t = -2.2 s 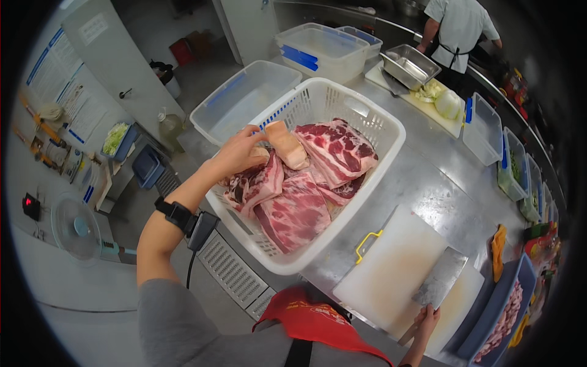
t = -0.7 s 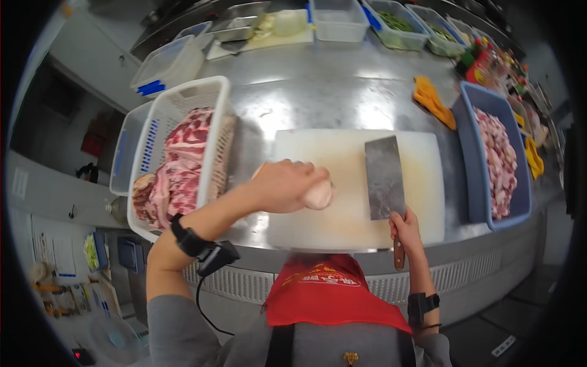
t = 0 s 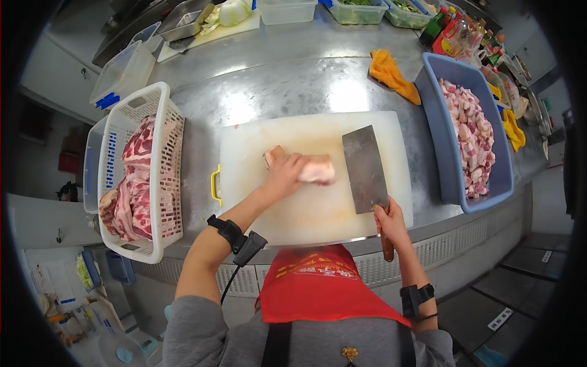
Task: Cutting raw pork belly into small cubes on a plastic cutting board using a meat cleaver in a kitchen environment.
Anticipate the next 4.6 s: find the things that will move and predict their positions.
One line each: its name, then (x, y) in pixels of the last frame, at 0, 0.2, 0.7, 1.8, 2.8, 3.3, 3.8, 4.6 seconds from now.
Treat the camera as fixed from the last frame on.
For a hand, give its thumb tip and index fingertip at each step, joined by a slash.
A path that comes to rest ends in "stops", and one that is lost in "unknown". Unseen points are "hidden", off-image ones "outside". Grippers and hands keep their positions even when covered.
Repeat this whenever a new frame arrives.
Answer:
meat cleaver with wooden handle: (366, 172) (368, 175) (366, 154) (324, 188) (302, 176) (282, 150) (301, 176) (310, 190)
long skin-on pork belly piece: (301, 168) (314, 148) (335, 197) (291, 178) (292, 181) (290, 181) (295, 184) (290, 180)
left hand: (298, 173)/(306, 157) (307, 164)/(306, 140) (313, 276)/(341, 193) (300, 205)/(305, 194) (287, 174)/(282, 162) (290, 178)/(283, 165) (288, 177)/(281, 166) (293, 190)/(290, 179)
right hand: (375, 204)/(375, 203) (375, 207)/(375, 206) (375, 212)/(375, 210) (353, 217)/(357, 216) (330, 215)/(336, 214) (308, 182)/(314, 180) (326, 211)/(331, 208) (338, 223)/(344, 222)

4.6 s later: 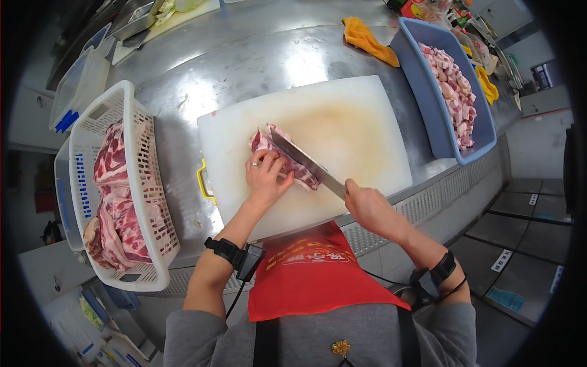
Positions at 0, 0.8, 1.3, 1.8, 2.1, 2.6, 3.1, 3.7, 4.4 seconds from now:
meat cleaver with wooden handle: (310, 165) (289, 150) (296, 154) (310, 154) (312, 135) (293, 155) (274, 142) (272, 140) (260, 135)
left hand: (289, 169)/(284, 158) (287, 171)/(282, 160) (287, 170)/(281, 160) (283, 168)/(278, 158) (262, 154)/(251, 144) (265, 146)/(255, 138) (266, 149)/(259, 141) (272, 153)/(262, 141) (273, 156)/(262, 145)
right hand: (346, 194)/(351, 192) (325, 179)/(328, 175) (332, 184)/(334, 177) (356, 184)/(360, 179) (350, 175)/(355, 171) (335, 188)/(340, 184) (313, 170)/(318, 166) (310, 165)/(316, 160) (297, 160)/(301, 154)

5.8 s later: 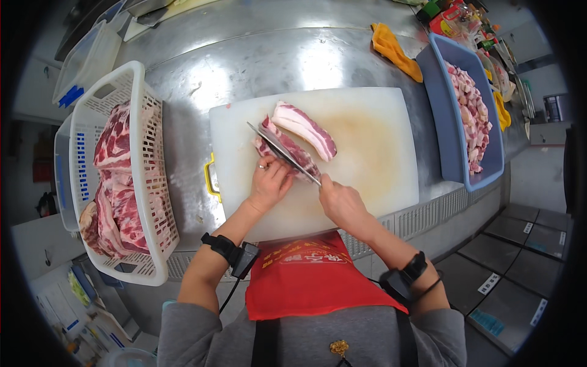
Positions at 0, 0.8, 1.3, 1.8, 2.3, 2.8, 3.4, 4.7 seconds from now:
meat cleaver with wooden handle: (285, 154) (271, 137) (268, 137) (275, 142) (307, 167) (380, 154) (371, 150) (388, 142)
long skin-on pork belly piece: (285, 150) (277, 145) (272, 139) (274, 143) (275, 140) (295, 135) (280, 130) (244, 127)
left hand: (288, 174)/(289, 163) (274, 170)/(280, 160) (269, 163)/(276, 152) (268, 166)/(273, 157) (254, 162)/(257, 154) (281, 158)/(298, 131) (280, 139)/(279, 116) (101, 220)/(92, 213)
right hand: (325, 191)/(327, 183) (313, 172)/(315, 165) (310, 168)/(313, 163) (313, 175)/(315, 167) (352, 204)/(356, 198) (386, 197)/(386, 195) (384, 185)/(383, 183) (396, 174)/(397, 170)

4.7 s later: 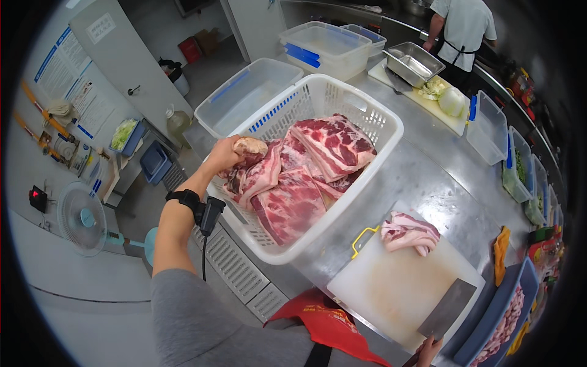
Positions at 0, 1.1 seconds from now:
thick red pork belly chunk: (246, 153) (424, 309)
left hand: (244, 157)/(242, 142) (415, 290)/(417, 272)

